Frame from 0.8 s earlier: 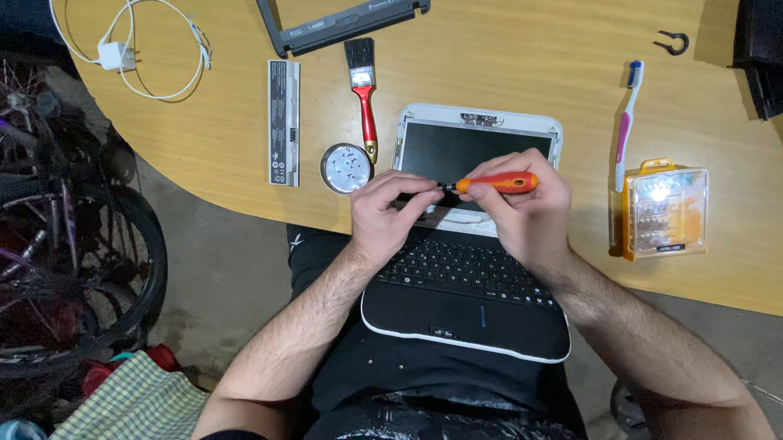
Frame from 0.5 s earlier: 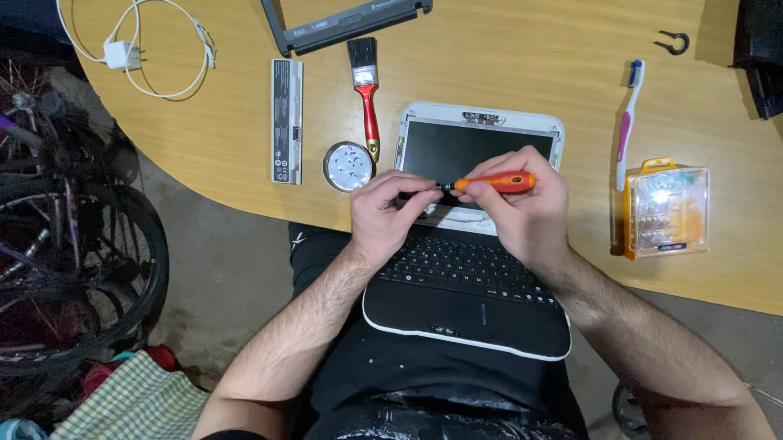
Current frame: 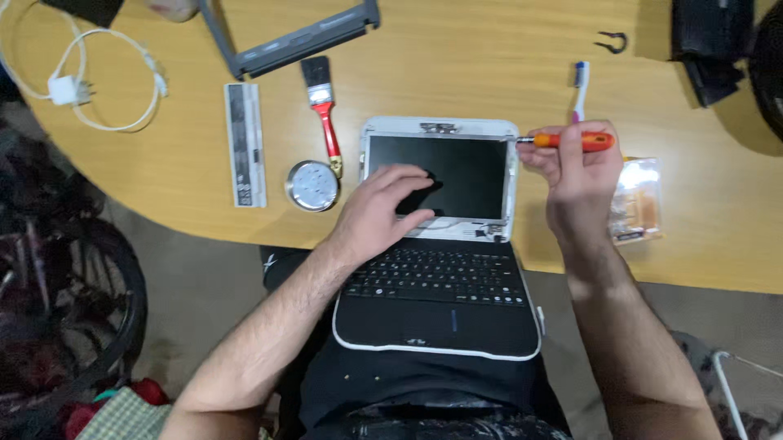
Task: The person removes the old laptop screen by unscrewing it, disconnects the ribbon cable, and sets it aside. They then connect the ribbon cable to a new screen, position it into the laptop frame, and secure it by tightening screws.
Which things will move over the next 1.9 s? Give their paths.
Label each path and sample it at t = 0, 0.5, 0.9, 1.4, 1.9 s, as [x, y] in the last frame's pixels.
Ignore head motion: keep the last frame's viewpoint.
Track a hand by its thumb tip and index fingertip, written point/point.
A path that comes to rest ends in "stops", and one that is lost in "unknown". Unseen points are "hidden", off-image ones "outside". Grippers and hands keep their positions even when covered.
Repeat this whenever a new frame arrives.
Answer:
orange-handled screwdriver: [563, 141] [567, 137] [562, 138] [558, 139] [554, 125]
left hand: [431, 211]/[430, 182] [500, 203]/[512, 153] [497, 208]/[510, 157] [500, 205]/[511, 150] [505, 199]/[512, 150]
right hand: [577, 125]/[570, 129] [554, 129]/[577, 128] [546, 133]/[569, 130] [541, 135]/[564, 128] [535, 131]/[552, 119]

